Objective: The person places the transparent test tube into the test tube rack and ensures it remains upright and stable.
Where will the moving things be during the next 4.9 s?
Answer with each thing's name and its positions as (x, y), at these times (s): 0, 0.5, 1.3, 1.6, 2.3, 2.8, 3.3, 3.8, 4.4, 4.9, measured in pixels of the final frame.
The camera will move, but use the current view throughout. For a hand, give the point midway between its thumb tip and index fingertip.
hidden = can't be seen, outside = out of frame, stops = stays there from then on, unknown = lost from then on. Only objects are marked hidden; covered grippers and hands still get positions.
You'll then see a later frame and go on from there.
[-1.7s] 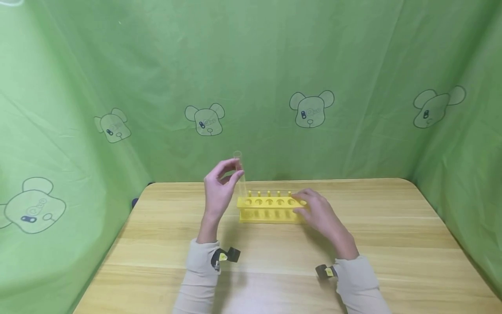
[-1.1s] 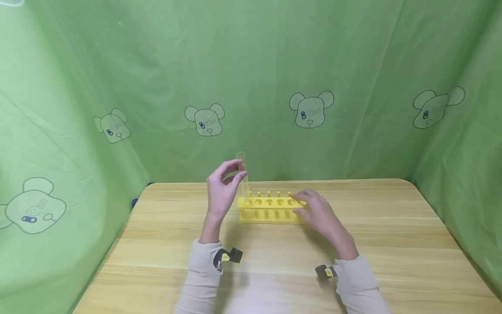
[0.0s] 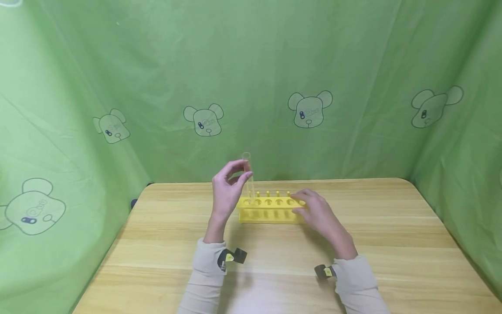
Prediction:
transparent test tube: (249, 178) (253, 178) (256, 179) (259, 179) (262, 178) (266, 178) (269, 178) (272, 178) (277, 179) (279, 181)
left hand: (262, 167) (265, 167) (268, 168) (271, 168) (274, 168) (279, 167) (282, 167) (286, 168) (290, 169) (292, 171)

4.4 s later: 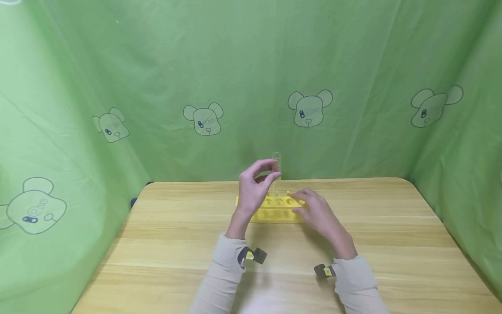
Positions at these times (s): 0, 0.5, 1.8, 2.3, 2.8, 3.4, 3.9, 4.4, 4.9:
transparent test tube: (277, 178) (279, 180) (280, 187) (280, 189) (280, 190) stops
left hand: (290, 168) (291, 170) (293, 177) (292, 178) (292, 180) stops

